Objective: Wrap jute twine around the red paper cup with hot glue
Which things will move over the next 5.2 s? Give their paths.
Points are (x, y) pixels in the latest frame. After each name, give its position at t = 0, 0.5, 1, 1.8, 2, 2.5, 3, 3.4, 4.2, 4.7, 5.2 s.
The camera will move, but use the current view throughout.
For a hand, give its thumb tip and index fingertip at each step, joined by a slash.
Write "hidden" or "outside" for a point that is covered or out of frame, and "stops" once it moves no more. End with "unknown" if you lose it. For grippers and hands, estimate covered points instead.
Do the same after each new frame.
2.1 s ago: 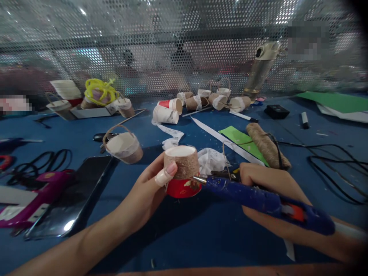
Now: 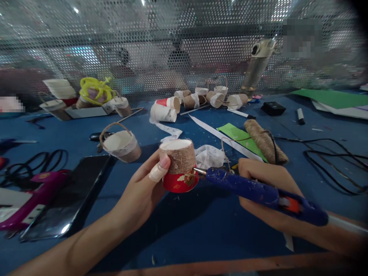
red paper cup wrapped with jute twine: (179, 166) (178, 166) (181, 164) (178, 169) (180, 170) (180, 169) (184, 168) (189, 169) (191, 172) (195, 175) (198, 177)
blue hot glue gun: (263, 193) (260, 191) (258, 192) (260, 198) (261, 201) (265, 198) (261, 184) (258, 173) (264, 161) (258, 156) (253, 158)
left hand: (169, 154)/(181, 145) (169, 154)/(176, 141) (173, 156)/(176, 141) (174, 156)/(180, 144) (174, 156)/(179, 143) (171, 153)/(179, 142) (176, 154)/(181, 145) (186, 159)/(184, 147) (188, 165)/(185, 149) (190, 165)/(191, 151) (188, 168)/(193, 153)

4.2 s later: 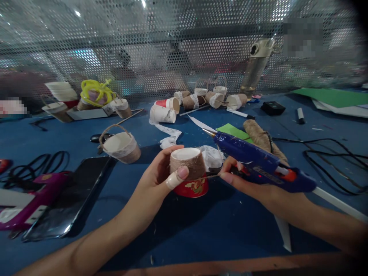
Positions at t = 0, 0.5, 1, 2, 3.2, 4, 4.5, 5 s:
red paper cup wrapped with jute twine: (189, 172) (193, 176) (196, 178) (196, 179) (175, 172) stops
blue hot glue gun: (262, 162) (255, 157) (250, 158) (247, 162) (261, 193) (259, 199) (258, 200) (256, 196)
left hand: (186, 166)/(183, 150) (188, 166)/(189, 153) (186, 169)/(191, 154) (192, 171)/(195, 154) (166, 160)/(178, 147) (169, 158)/(178, 145) (167, 158)/(181, 149) (165, 154)/(176, 146)
right hand: (222, 175)/(232, 174) (220, 172)/(229, 175) (220, 173)/(226, 177) (216, 175)/(226, 174) (233, 193)/(252, 195) (234, 196)/(255, 198) (233, 195)/(254, 198) (232, 195)/(252, 196)

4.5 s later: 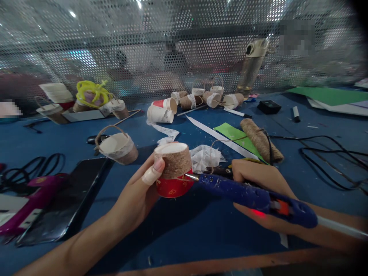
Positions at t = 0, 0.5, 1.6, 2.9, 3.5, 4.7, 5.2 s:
red paper cup wrapped with jute twine: (174, 170) (174, 170) (175, 169) (175, 169) (185, 170) (191, 176) (194, 177)
blue hot glue gun: (254, 198) (253, 193) (253, 191) (252, 191) (247, 169) (247, 159) (245, 159)
left hand: (164, 157)/(177, 148) (162, 154)/(173, 146) (163, 152)/(172, 144) (164, 152)/(173, 143) (178, 158)/(178, 146) (184, 166)/(187, 151) (182, 168)/(188, 151)
right hand: (231, 193)/(251, 196) (229, 193)/(249, 194) (232, 191)/(251, 192) (230, 192)/(250, 194) (217, 188)/(219, 173) (216, 173)/(226, 171) (216, 171)/(223, 166)

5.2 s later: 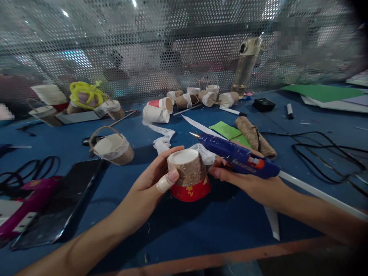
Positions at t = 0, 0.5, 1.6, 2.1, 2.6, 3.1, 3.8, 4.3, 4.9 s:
red paper cup wrapped with jute twine: (189, 176) (190, 178) (204, 169) (204, 168) (202, 174) (202, 175) (202, 176) (199, 177) (194, 182)
blue hot glue gun: (238, 156) hidden (248, 154) (246, 154) (241, 159) (242, 160) (242, 161) (236, 164) (232, 171)
left hand: (176, 168)/(183, 151) (178, 172)/(185, 152) (183, 175)/(183, 164) (178, 167)/(188, 171) (179, 173)/(180, 178) (174, 165)/(180, 174) (173, 164)/(180, 172) (192, 189)/(185, 165) (196, 191)/(191, 160)

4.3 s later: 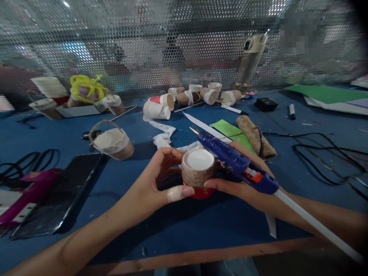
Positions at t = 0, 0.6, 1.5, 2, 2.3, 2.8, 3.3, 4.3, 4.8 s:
red paper cup wrapped with jute twine: (198, 173) (193, 179) (170, 163) (162, 162) (164, 161) (167, 160) (165, 160) (167, 158) (176, 162)
blue hot glue gun: (236, 162) (231, 169) (251, 175) (248, 178) (249, 189) (248, 191) (247, 186) (244, 174) (242, 157)
left hand: (191, 186)/(184, 161) (195, 188)/(191, 156) (164, 154)/(173, 143) (153, 157)/(162, 141) (159, 159)/(166, 141) (162, 159)/(167, 139) (157, 157)/(168, 141) (154, 148)/(164, 134) (165, 154)/(173, 139)
right hand: (207, 189)/(210, 153) (206, 191)/(208, 160) (219, 177)/(237, 179) (223, 180)/(239, 182) (223, 186)/(240, 188) (227, 185)/(243, 187) (225, 183)/(244, 185) (227, 176)/(242, 180) (212, 176)/(216, 163)

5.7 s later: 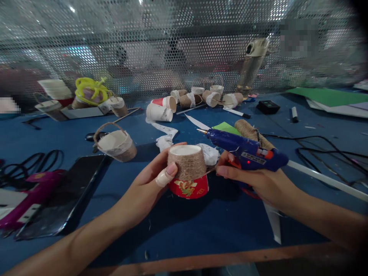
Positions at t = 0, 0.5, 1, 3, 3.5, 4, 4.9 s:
red paper cup wrapped with jute twine: (188, 172) (192, 176) (192, 177) (201, 169) (201, 169) (202, 166) (206, 160)
blue hot glue gun: (246, 150) (242, 152) (246, 157) (245, 168) (246, 168) (248, 166) (250, 166)
right hand: (217, 168)/(221, 170) (215, 172)/(220, 173) (214, 177)/(216, 159) (218, 191)/(219, 147) (218, 191)/(219, 151) (220, 189)/(221, 146) (219, 182)/(229, 155)

